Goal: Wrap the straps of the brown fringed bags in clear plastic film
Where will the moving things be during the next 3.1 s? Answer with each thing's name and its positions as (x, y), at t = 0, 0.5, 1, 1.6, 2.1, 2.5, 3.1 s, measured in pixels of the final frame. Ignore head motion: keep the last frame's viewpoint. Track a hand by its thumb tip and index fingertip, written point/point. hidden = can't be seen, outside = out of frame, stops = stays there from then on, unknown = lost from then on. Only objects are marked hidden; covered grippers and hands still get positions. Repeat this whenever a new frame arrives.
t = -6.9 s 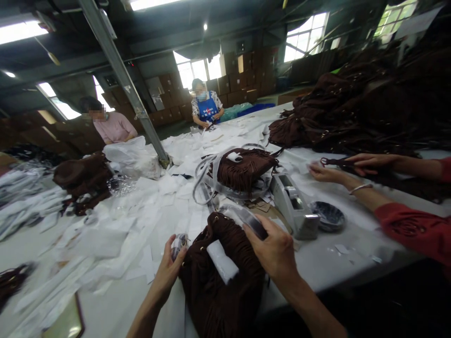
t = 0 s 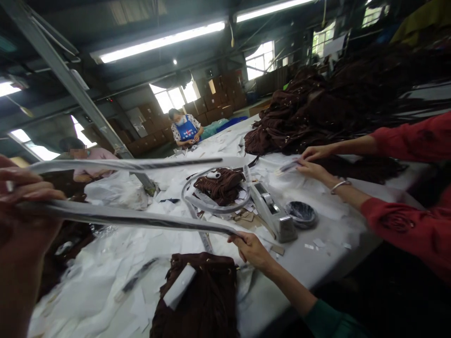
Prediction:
long plastic-wrapped bag strap: (141, 221) (146, 241) (174, 185) (217, 216) (218, 221) (206, 240) (187, 237)
right hand: (229, 236)/(228, 244) (247, 250)/(243, 253) (241, 232)/(242, 236) (235, 235)/(234, 232) (233, 233)/(231, 244) (223, 254)/(233, 272) (265, 237)/(272, 255)

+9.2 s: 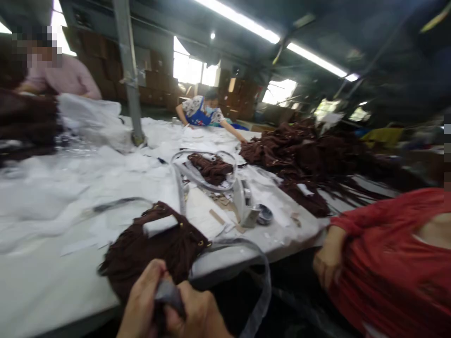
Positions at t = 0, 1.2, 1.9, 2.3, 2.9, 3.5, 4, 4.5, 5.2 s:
long plastic-wrapped bag strap: (169, 295) (158, 304) (160, 302) (174, 320) (174, 325) (170, 313) (166, 306) (166, 308) (170, 284)
left hand: (162, 260)/(169, 267) (140, 256)/(148, 271) (140, 264)/(150, 270) (182, 289)/(182, 290) outside/(186, 308) (171, 278)/(164, 291) (168, 277)/(162, 283) (165, 271)/(159, 284) (170, 254)/(161, 267)

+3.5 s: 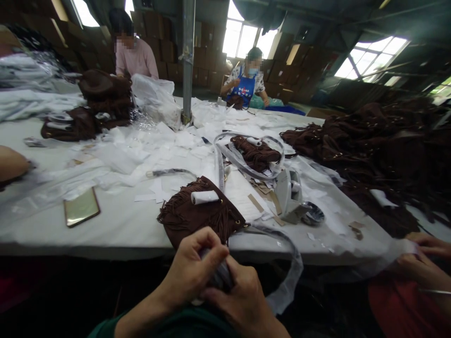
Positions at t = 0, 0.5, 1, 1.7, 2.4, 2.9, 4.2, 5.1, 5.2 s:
long plastic-wrapped bag strap: (220, 272) (216, 266) (217, 267) (223, 249) (225, 253) (235, 264) (265, 214) (263, 191) (261, 193)
left hand: (225, 244)/(216, 253) (222, 243)/(214, 246) (220, 237)/(212, 246) (227, 224)/(215, 233) (209, 205)/(207, 216) (253, 280)/(243, 256) (278, 196)/(258, 195) (289, 166)/(272, 170) (285, 165)/(268, 172)
right hand: (200, 286)/(212, 277) (201, 280)/(209, 264) (201, 290)/(215, 270) (238, 262)/(236, 254) (238, 289)/(239, 261) (227, 269)/(229, 257) (253, 226)/(260, 222) (252, 194)/(256, 188) (251, 197)/(257, 192)

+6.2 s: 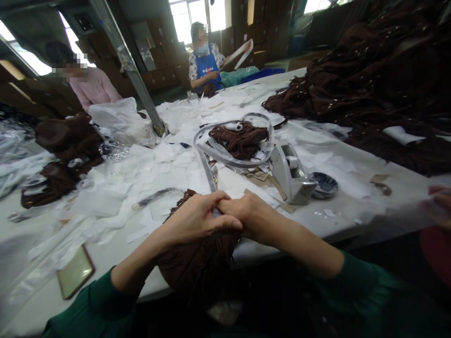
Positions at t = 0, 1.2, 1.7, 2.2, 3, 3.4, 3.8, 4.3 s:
long plastic-wrapped bag strap: (217, 211) (222, 194) (238, 172) (215, 193) (214, 214) (213, 218) (219, 219) (215, 219)
left hand: (237, 218)/(228, 208) (218, 163)/(213, 177) (219, 224)/(214, 215) (204, 197)/(202, 192) (216, 207)/(215, 216) (211, 210)/(210, 221) (210, 211)/(208, 222) (204, 214)/(205, 223)
right hand: (221, 221)/(219, 215) (214, 199)/(217, 197) (245, 165)/(244, 178) (214, 190)/(220, 194) (211, 216)/(218, 209) (210, 222)/(220, 214) (228, 223)/(231, 206) (279, 186)/(274, 186)

